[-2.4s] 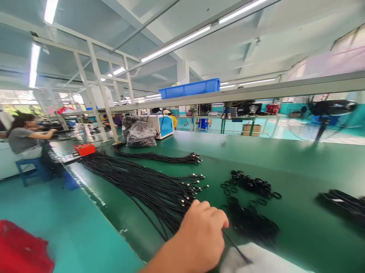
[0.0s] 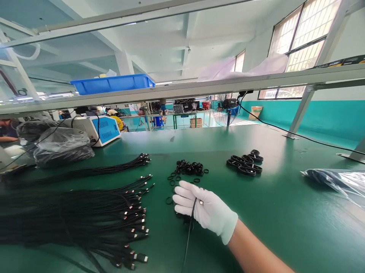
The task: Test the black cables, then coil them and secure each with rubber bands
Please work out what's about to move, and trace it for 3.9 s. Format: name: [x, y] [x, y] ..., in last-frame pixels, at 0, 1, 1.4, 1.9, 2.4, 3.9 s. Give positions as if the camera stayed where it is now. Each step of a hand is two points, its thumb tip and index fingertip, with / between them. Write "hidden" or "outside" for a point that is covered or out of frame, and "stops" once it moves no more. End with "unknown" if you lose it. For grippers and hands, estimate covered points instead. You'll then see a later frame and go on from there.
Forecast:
black cable: [190, 231] [179, 227] [183, 241] [175, 244] [173, 242] [174, 259]
right hand: [193, 186]/[191, 191] [176, 223]/[166, 221] [184, 251]/[160, 241] [168, 242]/[156, 239] [173, 230]/[154, 226] [170, 258]/outside

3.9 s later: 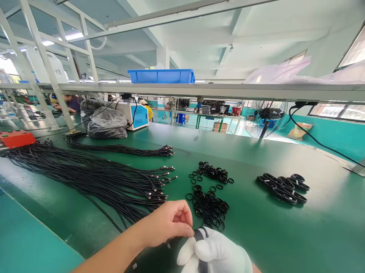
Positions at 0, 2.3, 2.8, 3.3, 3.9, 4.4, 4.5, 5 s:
black cable: [201, 249] [198, 244] [198, 244] [196, 243] [203, 228] [218, 208] [211, 207] [202, 217]
black rubber band: [189, 196] [189, 196] [189, 196] [189, 196] [189, 196] [192, 206] [194, 210] [190, 224]
left hand: [195, 233]/[190, 229] [189, 231]/[204, 238] [192, 229]/[194, 226] [181, 230]/[196, 230] [183, 217]/[188, 208] [191, 200]/[189, 203] [193, 205]/[191, 212] [195, 224]/[187, 228]
right hand: [200, 246]/[182, 257] [194, 251]/[183, 216] [187, 259]/[179, 250] [183, 270]/[182, 259] [190, 236]/[191, 229] [206, 199]/[208, 198] [198, 209]/[202, 200] [200, 228]/[200, 219]

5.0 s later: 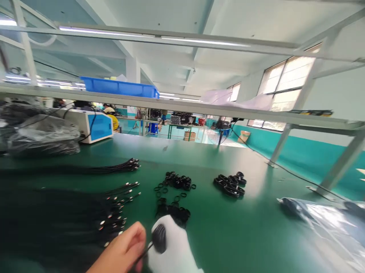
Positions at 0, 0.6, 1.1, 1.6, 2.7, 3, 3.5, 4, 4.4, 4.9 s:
black cable: [159, 238] [158, 252] [159, 247] [167, 251] [154, 244] [153, 242] [153, 250] [148, 259] [150, 254] [151, 252]
black rubber band: [145, 251] [153, 252] [154, 263] outside hidden hidden hidden hidden hidden hidden
left hand: [150, 250]/[141, 258] [148, 264]/[161, 235] [147, 265]/[149, 266] outside [150, 237]/[159, 221] [153, 227]/[155, 223] [153, 245]/[148, 254] [137, 246]/[150, 236] [143, 239]/[153, 232] [149, 251]/[147, 265]
right hand: [156, 253]/[156, 242] outside/[150, 221] [152, 269]/[148, 237] outside/[152, 248] [162, 235]/[145, 247] [143, 263]/[144, 239] [145, 268]/[147, 249] outside/[137, 253] [145, 266]/[142, 248] [154, 264]/[141, 255]

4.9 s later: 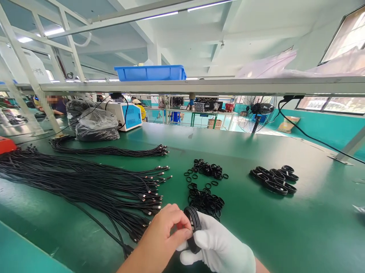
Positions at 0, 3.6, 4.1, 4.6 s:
left hand: [189, 225]/[189, 237] [102, 222]/[100, 223] [109, 197]/[110, 193] [120, 188]/[132, 184]

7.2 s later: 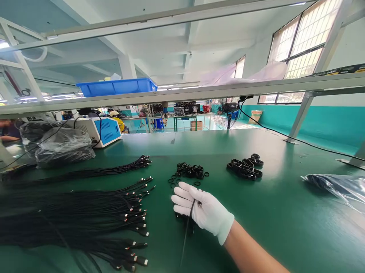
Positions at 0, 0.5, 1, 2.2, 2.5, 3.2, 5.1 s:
black cable: [188, 226] [181, 241] [181, 226] [171, 261] [175, 239] [169, 266] [179, 271]
right hand: [190, 188]/[189, 190] [179, 256]/[155, 244] [176, 221]/[167, 218] outside [176, 224]/[163, 217] [161, 256]/[152, 262] outside

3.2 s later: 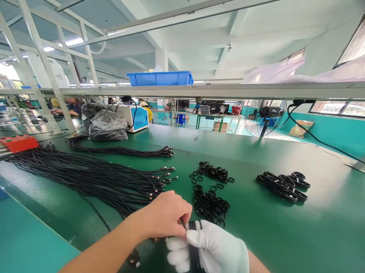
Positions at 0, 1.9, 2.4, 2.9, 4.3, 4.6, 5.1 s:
black cable: [194, 246] [207, 255] [200, 247] [196, 229] [198, 240] [224, 209] [230, 204]
left hand: [188, 237]/[183, 225] [194, 249]/[211, 238] [190, 232]/[205, 235] [187, 225]/[200, 222] [185, 233]/[199, 234] [184, 204]/[187, 203] [194, 205]/[197, 208]
right hand: [191, 235]/[179, 237] [201, 259]/[188, 258] unknown

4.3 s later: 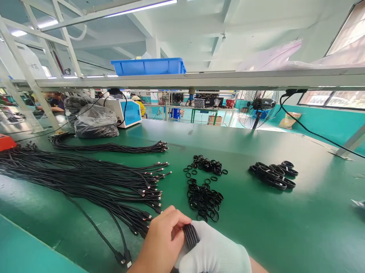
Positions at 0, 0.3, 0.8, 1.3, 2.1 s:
black cable: [191, 237] [217, 204] [224, 198] [214, 205] [203, 214]
black rubber band: hidden hidden hidden [184, 222] [192, 226]
left hand: [177, 231]/[192, 231] [177, 201]/[180, 199] [188, 201]/[190, 204] [177, 219]/[183, 216] [188, 228]/[189, 233]
right hand: outside/[189, 251] [203, 201]/[202, 197] [210, 189]/[211, 187] [197, 201]/[200, 198] [197, 215]/[194, 211]

